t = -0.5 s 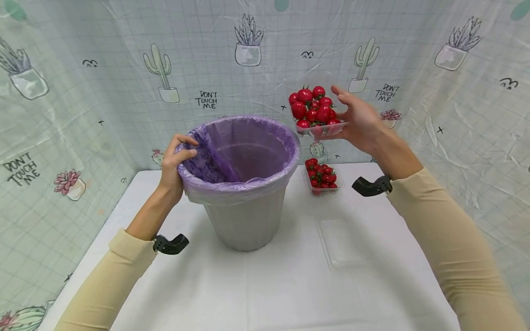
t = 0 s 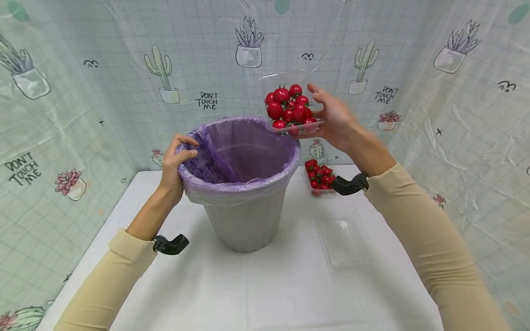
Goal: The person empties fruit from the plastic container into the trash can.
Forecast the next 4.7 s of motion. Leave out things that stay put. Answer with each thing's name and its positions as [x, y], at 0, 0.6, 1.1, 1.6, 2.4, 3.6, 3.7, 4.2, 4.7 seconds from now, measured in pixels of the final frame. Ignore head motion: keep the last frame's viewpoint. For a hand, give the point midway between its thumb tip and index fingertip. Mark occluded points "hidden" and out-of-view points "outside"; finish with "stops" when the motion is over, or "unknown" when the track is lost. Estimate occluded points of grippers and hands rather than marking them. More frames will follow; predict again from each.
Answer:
clear plastic container: [291, 104] [265, 102] [259, 102] stops
bunch of red cherry tomatoes: [289, 108] [265, 108] [259, 109] stops
right hand: [308, 87] [284, 87] [278, 86] stops

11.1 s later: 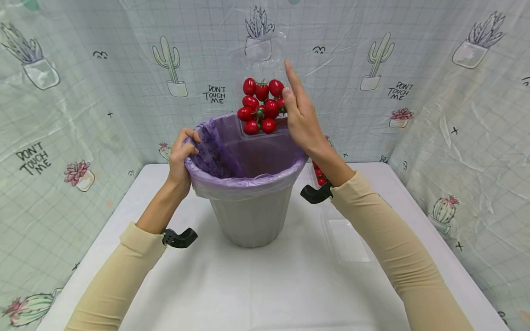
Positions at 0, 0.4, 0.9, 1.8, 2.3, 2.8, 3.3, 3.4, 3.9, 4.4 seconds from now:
bunch of red cherry tomatoes: [262, 106] [262, 114] stops

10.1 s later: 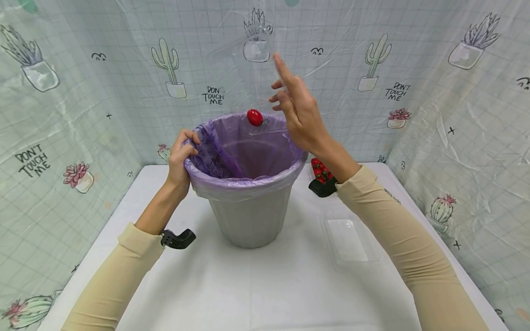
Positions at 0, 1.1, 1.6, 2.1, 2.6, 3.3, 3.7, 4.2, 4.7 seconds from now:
clear plastic container: [250, 81] [250, 81] [279, 77] [366, 91] [386, 146] [376, 183] [378, 182] [380, 182] [381, 179]
bunch of red cherry tomatoes: [255, 118] [246, 143] hidden hidden hidden hidden hidden hidden hidden
right hand: [277, 75] [278, 75] [308, 68] [388, 86] [407, 148] [396, 174] [401, 180] [401, 181] [406, 177]

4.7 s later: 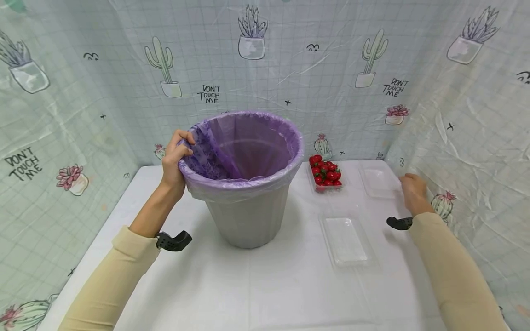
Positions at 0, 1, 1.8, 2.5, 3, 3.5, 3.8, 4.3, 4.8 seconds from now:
clear plastic container of cherry tomatoes: [325, 174] [325, 174] [325, 174] [323, 175] [325, 174] [327, 168] [327, 163] [329, 153] [327, 142]
right hand: [404, 175] [345, 165] [342, 179] [337, 179] [340, 173] [343, 166] [345, 161] [345, 150] [345, 133]

